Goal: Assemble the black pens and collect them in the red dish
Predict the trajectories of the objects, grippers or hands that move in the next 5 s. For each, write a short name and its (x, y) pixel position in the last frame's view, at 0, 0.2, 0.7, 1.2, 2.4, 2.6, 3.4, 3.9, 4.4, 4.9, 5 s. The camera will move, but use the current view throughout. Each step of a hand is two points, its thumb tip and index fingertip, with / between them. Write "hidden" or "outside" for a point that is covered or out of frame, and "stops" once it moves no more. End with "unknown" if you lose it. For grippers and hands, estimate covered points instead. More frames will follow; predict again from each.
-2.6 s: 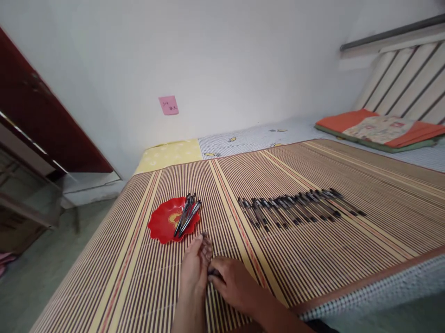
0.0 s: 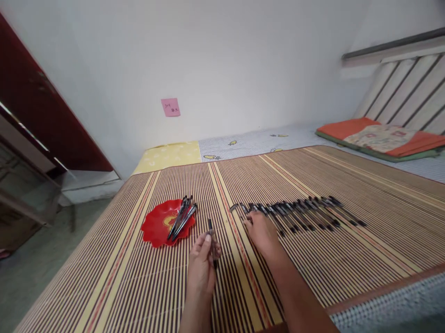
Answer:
black pen barrel: (213, 243) (214, 244) (216, 242) (221, 244) (224, 244) (224, 243) (226, 243) (225, 244) (223, 245) stops
pen refill with tip: (245, 223) (244, 222) (241, 216) (242, 205) (246, 204) (244, 206) (246, 207) (237, 215) (229, 222) (229, 232) (229, 233)
left hand: (213, 235)/(210, 233) (214, 235)/(211, 234) (214, 236)/(213, 234) (222, 238)/(222, 237) (224, 241)/(222, 238) (224, 242)/(222, 239) (225, 242)/(223, 238) stops
right hand: (244, 221)/(245, 223) (247, 224)/(248, 226) (239, 216)/(239, 219) (243, 205)/(244, 201) (245, 205)/(245, 201) (243, 207)/(243, 204) (245, 208)/(245, 207) (237, 217)/(237, 215) (233, 222)/(227, 214) (228, 225)/(230, 225) (227, 225)/(232, 225)

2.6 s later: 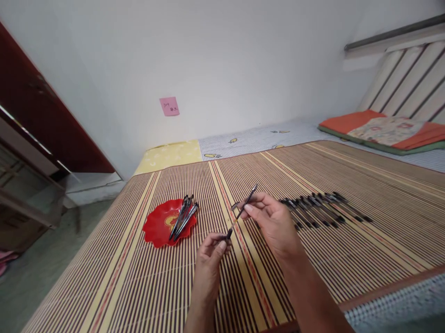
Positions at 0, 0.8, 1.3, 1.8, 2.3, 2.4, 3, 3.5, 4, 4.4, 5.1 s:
black pen barrel: (226, 242) (228, 242) (227, 243) (225, 245) (226, 247) (226, 247) (225, 249) (224, 246) (214, 242) (216, 254) (214, 250)
pen refill with tip: (245, 204) (247, 205) (239, 213) (231, 221) (231, 231) (231, 232) (225, 240) (225, 239) hidden hidden hidden
left hand: (226, 241)/(224, 238) (227, 241)/(225, 237) (227, 241)/(226, 236) (227, 240)/(228, 236) (229, 242)/(227, 238) (229, 242)/(227, 238) (228, 241)/(224, 239) (226, 240)/(223, 239) (222, 241)/(222, 237) (220, 237)/(216, 235) (212, 235)/(211, 234)
right hand: (244, 205)/(245, 203) (246, 206)/(246, 205) (238, 216)/(238, 213) (235, 221)/(228, 212) (229, 224)/(232, 224) (228, 223)/(233, 224) (225, 230)/(226, 223) (225, 226)/(224, 222) (220, 221)/(223, 227) (223, 226)/(224, 234) (233, 220)/(228, 223)

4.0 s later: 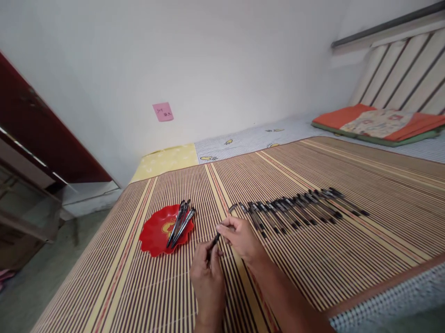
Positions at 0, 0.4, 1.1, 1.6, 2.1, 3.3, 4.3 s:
black pen barrel: (211, 247) (214, 259) (212, 255) (215, 258) (224, 260) (223, 252) hidden
clear and black pen cap: (232, 207) (232, 207) (230, 216) (228, 222) (228, 221) (223, 234) hidden
left hand: (219, 246)/(219, 241) (217, 241)/(213, 240) (209, 240)/(208, 239) (215, 242)/(213, 238) (229, 246)/(227, 242) (227, 246)/(221, 241) unknown
right hand: (217, 225)/(220, 231) (220, 230)/(222, 238) (231, 222)/(226, 226) (228, 227)/(224, 220) (227, 218)/(228, 213) (221, 233)/(222, 228) (221, 231)/(220, 229)

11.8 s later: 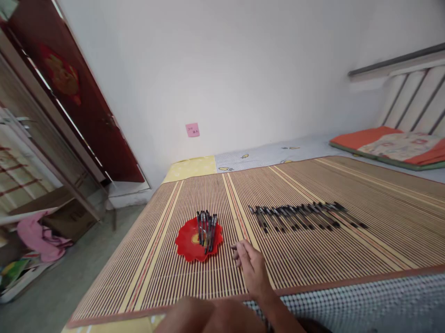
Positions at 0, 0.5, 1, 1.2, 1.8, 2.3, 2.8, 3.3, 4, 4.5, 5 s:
black pen barrel: (259, 221) (259, 221) (259, 221) (261, 218) (258, 218) (258, 222) (241, 231) (240, 231) (238, 228) (247, 230) (249, 228)
pen refill with tip: hidden hidden hidden hidden hidden hidden (262, 215) (263, 221) (241, 215) (255, 217) (267, 207)
right hand: (240, 244)/(232, 250) (252, 206)/(247, 213) (266, 216)/(263, 218) (263, 221)/(263, 222) (262, 225)/(260, 223) (263, 229)/(262, 230) (264, 220)/(261, 221) (268, 229)/(268, 231) (242, 220)/(243, 222) (254, 206)/(253, 209) (275, 195)/(274, 197)

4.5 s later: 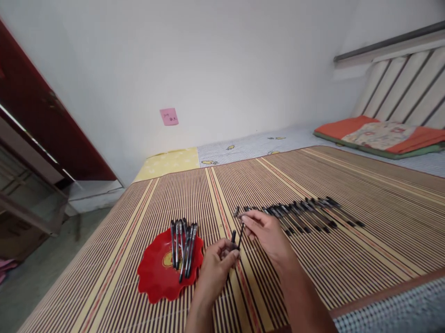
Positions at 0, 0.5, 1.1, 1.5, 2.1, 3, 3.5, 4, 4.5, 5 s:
black pen barrel: (232, 248) (234, 246) (235, 247) (235, 247) (239, 249) (233, 255) (236, 253) (236, 252) (213, 237) (201, 243)
pen refill with tip: (242, 230) (258, 217) (262, 215) (262, 217) (256, 224) (236, 235) hidden hidden hidden hidden
left hand: (241, 250)/(237, 254) (241, 248)/(246, 244) (240, 247)/(245, 240) (243, 249)/(243, 242) (244, 250)/(251, 244) (242, 245)/(239, 250) (244, 247)/(239, 253) (244, 246)/(237, 253) (217, 230)/(213, 224) (202, 230)/(202, 229)
right hand: (241, 217)/(240, 219) (268, 202)/(265, 203) (276, 200)/(272, 200) (277, 200)/(274, 198) (264, 208)/(258, 207) (242, 220)/(234, 218) (237, 226)/(237, 228) (236, 226)/(238, 232) (257, 208)/(253, 207) (235, 211)/(234, 211)

